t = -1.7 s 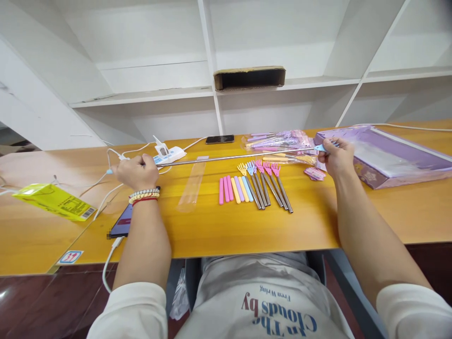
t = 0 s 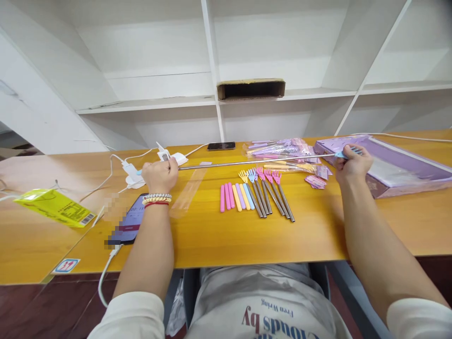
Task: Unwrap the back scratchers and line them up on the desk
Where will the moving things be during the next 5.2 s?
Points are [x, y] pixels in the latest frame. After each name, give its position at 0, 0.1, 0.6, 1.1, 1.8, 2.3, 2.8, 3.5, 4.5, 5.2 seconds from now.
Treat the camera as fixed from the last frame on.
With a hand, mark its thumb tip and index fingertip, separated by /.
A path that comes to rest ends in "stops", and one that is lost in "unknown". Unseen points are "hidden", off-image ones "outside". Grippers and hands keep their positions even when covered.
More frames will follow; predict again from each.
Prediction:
blue telescopic back scratcher: [258, 161] [256, 164] [256, 176] [256, 181] [259, 161] [252, 169] [258, 172] [284, 175] [279, 180] [283, 184]
blue handle grip: hidden hidden hidden hidden hidden hidden [241, 178] [259, 183] [254, 187] [253, 190]
left hand: [171, 161]/[170, 171] [172, 163]/[170, 172] [234, 178]/[222, 180] [249, 191]/[238, 184] unknown
right hand: [340, 149]/[349, 148] [331, 153]/[341, 153] [267, 173]/[268, 173] [257, 179]/[257, 179] [344, 146]/[347, 148] [295, 155]/[293, 158] [271, 167]/[268, 164] [272, 163]/[278, 185] [259, 175]/[265, 192] [257, 181]/[273, 193]

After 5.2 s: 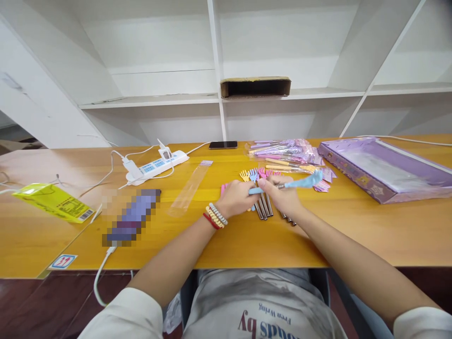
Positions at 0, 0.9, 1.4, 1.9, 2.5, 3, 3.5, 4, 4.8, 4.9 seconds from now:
blue telescopic back scratcher: [285, 186] [350, 243] [349, 210] [349, 181] [286, 171] [280, 168] [277, 169] [287, 175] [276, 168] [276, 168]
blue handle grip: [254, 191] [281, 225] [328, 335] [224, 207] [250, 178] [247, 179] [254, 186] [252, 183] [255, 189] [259, 194]
left hand: [258, 193]/[254, 197] [277, 234]/[270, 236] outside [237, 217]/[226, 226] [257, 183]/[251, 191] [248, 181]/[245, 186] [254, 187]/[252, 188] [246, 187]/[244, 188] [258, 192]/[252, 194] [264, 198]/[256, 197]

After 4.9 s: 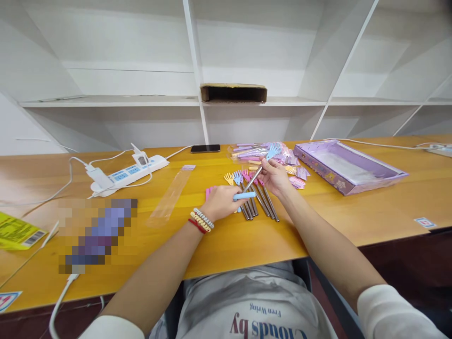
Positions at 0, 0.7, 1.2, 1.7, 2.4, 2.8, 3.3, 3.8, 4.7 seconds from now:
blue telescopic back scratcher: [259, 170] [248, 193] [248, 192] [249, 196] stops
blue handle grip: [244, 196] [229, 175] [230, 178] [204, 189] [203, 211] [205, 201] stops
clear plastic wrapper: [172, 195] [172, 195] [172, 195] [172, 195] [172, 195] [172, 195] [178, 181] [196, 180] [250, 237]
small purple label card: [188, 168] [188, 168] [188, 168] [188, 168] [188, 168] [188, 168] [189, 168] [208, 151] [241, 180]
left hand: [249, 200]/[241, 200] [231, 182]/[229, 185] [232, 182]/[231, 183] [209, 183]/[206, 178] [210, 195]/[207, 198] [199, 182]/[194, 183] [188, 186]/[177, 185] [202, 177]/[197, 174] [241, 187]/[237, 185]
right hand: [261, 160]/[264, 163] [244, 185]/[245, 185] [244, 177]/[244, 182] [241, 184]/[242, 187] [244, 184]/[245, 187] [248, 181]/[249, 185] [258, 168]/[261, 180] [254, 168]/[257, 180] [239, 189]/[240, 174]

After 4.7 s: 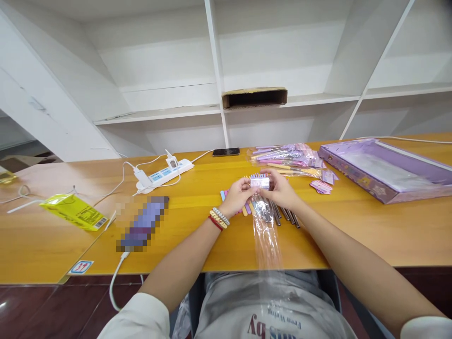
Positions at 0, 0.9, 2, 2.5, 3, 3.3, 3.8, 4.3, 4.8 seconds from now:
clear plastic wrapper: [266, 235] [265, 243] [248, 239] [251, 238] [253, 237] [252, 238] [257, 239] [276, 208] [367, 106]
small purple label card: [260, 182] [267, 190] [263, 187] [305, 159] [314, 186] hidden hidden hidden hidden
left hand: [259, 188]/[256, 186] [260, 196]/[262, 191] [258, 189]/[255, 174] [255, 190]/[253, 177] [255, 190]/[254, 177] [257, 189]/[254, 176] [260, 186]/[258, 190] [238, 170]/[237, 174] [246, 178]/[243, 173]
right hand: [257, 190]/[259, 176] [269, 170]/[271, 186] [263, 183]/[266, 183] [298, 161]/[299, 163] [307, 170]/[310, 170] [265, 182]/[266, 184] [260, 190]/[264, 192] [258, 203]/[255, 190] [368, 126]/[368, 123]

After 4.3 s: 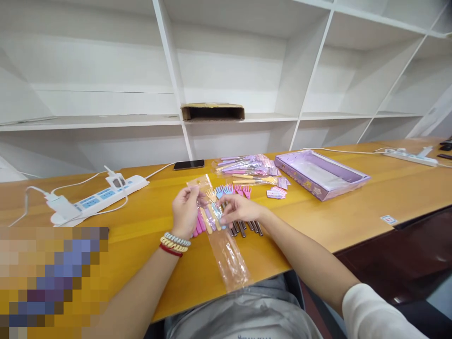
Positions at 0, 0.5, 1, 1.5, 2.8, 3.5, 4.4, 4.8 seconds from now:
clear plastic wrapper: [221, 235] [299, 129] [312, 171] hidden hidden hidden hidden hidden
yellow back scratcher: hidden [251, 179] [251, 179] [251, 179] [228, 190] [194, 194] [189, 191] [191, 191]
clear wrapper with purple label: hidden [259, 178] [259, 178] [259, 178] [232, 189] [190, 189] [182, 188] [185, 190]
left hand: [199, 187]/[199, 191] [209, 195]/[205, 189] [214, 204]/[209, 194] [214, 203]/[211, 194] [185, 183]/[196, 188] [205, 190]/[198, 190] [200, 191]/[192, 190] [204, 193]/[196, 191]
right hand: [222, 220]/[219, 206] [305, 143]/[305, 140] [314, 174]/[313, 173] [305, 161]/[307, 161] [243, 184]/[239, 184] [230, 202]/[228, 198] stops

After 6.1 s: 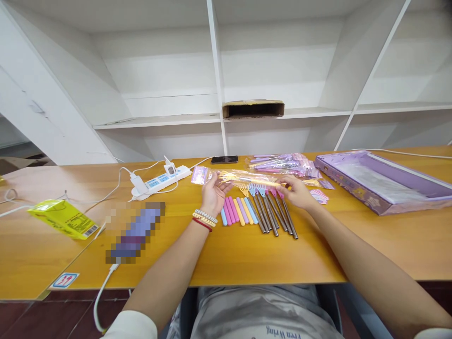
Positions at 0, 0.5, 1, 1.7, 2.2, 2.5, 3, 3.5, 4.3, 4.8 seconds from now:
yellow back scratcher: [249, 179] [254, 178] [289, 178] [297, 163] [286, 185] [289, 193] [291, 195] [290, 199] [282, 205] [283, 206]
clear wrapper with purple label: [234, 178] [235, 178] [225, 188] [228, 190] stops
left hand: [217, 172]/[220, 174] [217, 172]/[220, 173] [205, 171]/[206, 171] [212, 173]/[212, 172] stops
right hand: [277, 186]/[277, 187] [281, 183]/[281, 185] [310, 167]/[310, 173] [294, 180]/[289, 174] [282, 183]/[280, 189] [282, 189]/[283, 194] [282, 192]/[284, 200] [282, 195]/[280, 202] [276, 208]/[273, 205] [275, 199]/[273, 200]

